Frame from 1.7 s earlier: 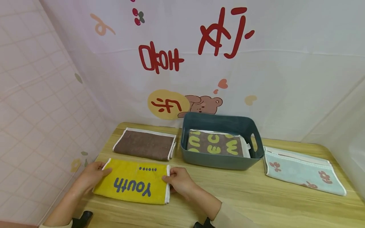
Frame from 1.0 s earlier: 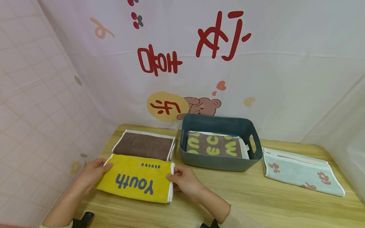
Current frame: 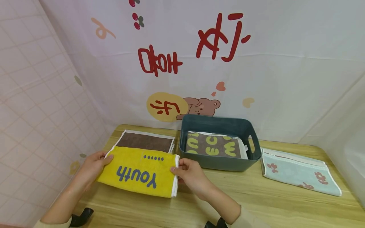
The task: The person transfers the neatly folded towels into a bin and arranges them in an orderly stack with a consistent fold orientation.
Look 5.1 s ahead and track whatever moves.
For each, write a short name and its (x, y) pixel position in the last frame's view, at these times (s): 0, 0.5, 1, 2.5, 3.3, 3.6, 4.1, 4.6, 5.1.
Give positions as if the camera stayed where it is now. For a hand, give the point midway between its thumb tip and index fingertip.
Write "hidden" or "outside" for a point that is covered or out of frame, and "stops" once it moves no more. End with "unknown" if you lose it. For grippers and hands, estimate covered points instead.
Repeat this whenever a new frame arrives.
yellow towel with Youth lettering: (140, 172) (145, 165) (156, 157) (189, 140) (206, 135) (212, 133) (219, 133) (219, 134) (218, 139)
left hand: (113, 157) (116, 151) (125, 146) (157, 130) (174, 124) (181, 122) (188, 124) (190, 125) (191, 130)
right hand: (171, 169) (178, 160) (190, 150) (223, 134) (238, 128) (244, 126) (249, 127) (248, 129) (244, 132)

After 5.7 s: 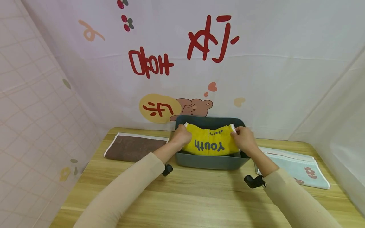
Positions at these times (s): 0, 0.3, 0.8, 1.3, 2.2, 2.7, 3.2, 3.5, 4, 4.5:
left hand: (184, 129) (184, 129) (188, 132) (191, 132) (206, 125) (224, 135) (249, 157) (265, 169) (285, 180) (279, 180)
right hand: (234, 132) (234, 136) (234, 134) (234, 130) (255, 130) (276, 143) (294, 155) (303, 160) (314, 169) (313, 175)

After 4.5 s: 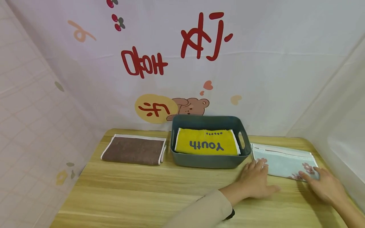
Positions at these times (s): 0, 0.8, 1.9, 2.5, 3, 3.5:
light blue towel with pink flowers: (285, 162) (283, 165) (281, 180) (280, 184) (285, 192) (284, 195)
left hand: (277, 178) (270, 191) (265, 211) (264, 217) (265, 224) (266, 215)
right hand: (312, 171) (313, 178) (315, 191) (317, 196) (319, 203) (325, 195)

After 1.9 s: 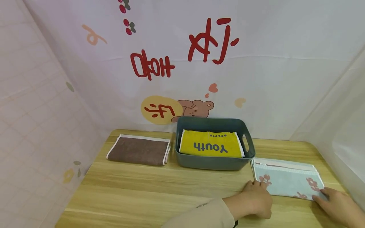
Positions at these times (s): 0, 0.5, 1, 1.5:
light blue towel with pink flowers: (287, 179) (287, 183) (290, 189) (290, 192)
left hand: (269, 213) (268, 219) (268, 226) (270, 217)
right hand: (319, 194) (321, 199) (323, 206) (329, 199)

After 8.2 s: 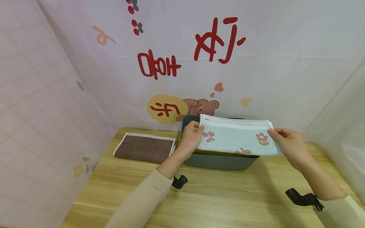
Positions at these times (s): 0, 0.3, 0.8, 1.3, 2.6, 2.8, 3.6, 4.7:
light blue towel with pink flowers: (237, 136) (230, 134) (223, 133) (222, 136) (220, 143) (220, 143) (216, 143) (216, 143)
left hand: (205, 127) (199, 127) (194, 127) (194, 129) (193, 131) (194, 130) (192, 120) (175, 129)
right hand: (272, 132) (264, 130) (255, 129) (251, 131) (246, 137) (245, 132) (243, 127) (218, 134)

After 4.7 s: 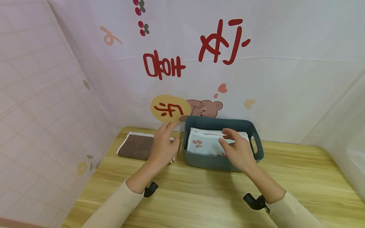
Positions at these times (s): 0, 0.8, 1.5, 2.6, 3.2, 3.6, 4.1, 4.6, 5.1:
plain brown towel with white trim: (140, 147) (140, 147) (140, 147) (150, 147) (150, 149) (149, 152) (148, 158) (147, 161) (146, 165)
left hand: (178, 129) (156, 134) (133, 141) (129, 143) (130, 148) (128, 153) (126, 158) (124, 162) (123, 167)
right hand: (222, 135) (191, 148) (163, 166) (165, 160) (166, 165) (167, 170) (167, 177) (167, 181) (167, 186)

